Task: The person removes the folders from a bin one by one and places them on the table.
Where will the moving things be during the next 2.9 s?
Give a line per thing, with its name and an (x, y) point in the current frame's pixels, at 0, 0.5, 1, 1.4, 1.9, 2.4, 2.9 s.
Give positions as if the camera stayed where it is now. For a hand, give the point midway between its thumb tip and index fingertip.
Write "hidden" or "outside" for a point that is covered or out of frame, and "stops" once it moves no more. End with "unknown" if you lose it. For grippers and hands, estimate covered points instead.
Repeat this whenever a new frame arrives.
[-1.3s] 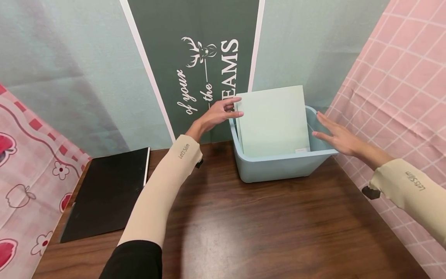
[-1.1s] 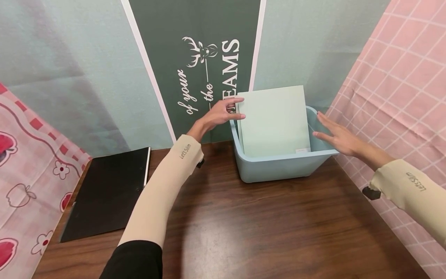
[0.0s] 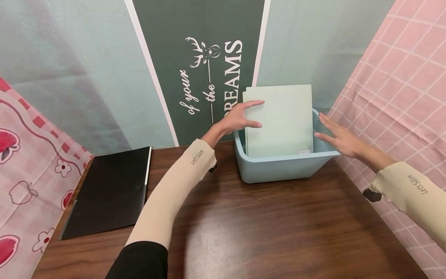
pale green folder: (279, 123) (281, 124) (279, 123) (274, 121) (269, 118) (265, 111) (261, 103)
left hand: (269, 113) (269, 117) (266, 116) (261, 112) (256, 109) (251, 104) (243, 100)

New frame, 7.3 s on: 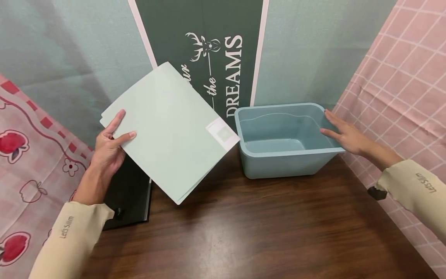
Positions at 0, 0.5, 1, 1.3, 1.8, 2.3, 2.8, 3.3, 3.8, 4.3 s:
pale green folder: hidden (176, 149) (183, 161) (187, 166) (191, 170) (195, 174) (198, 175) stops

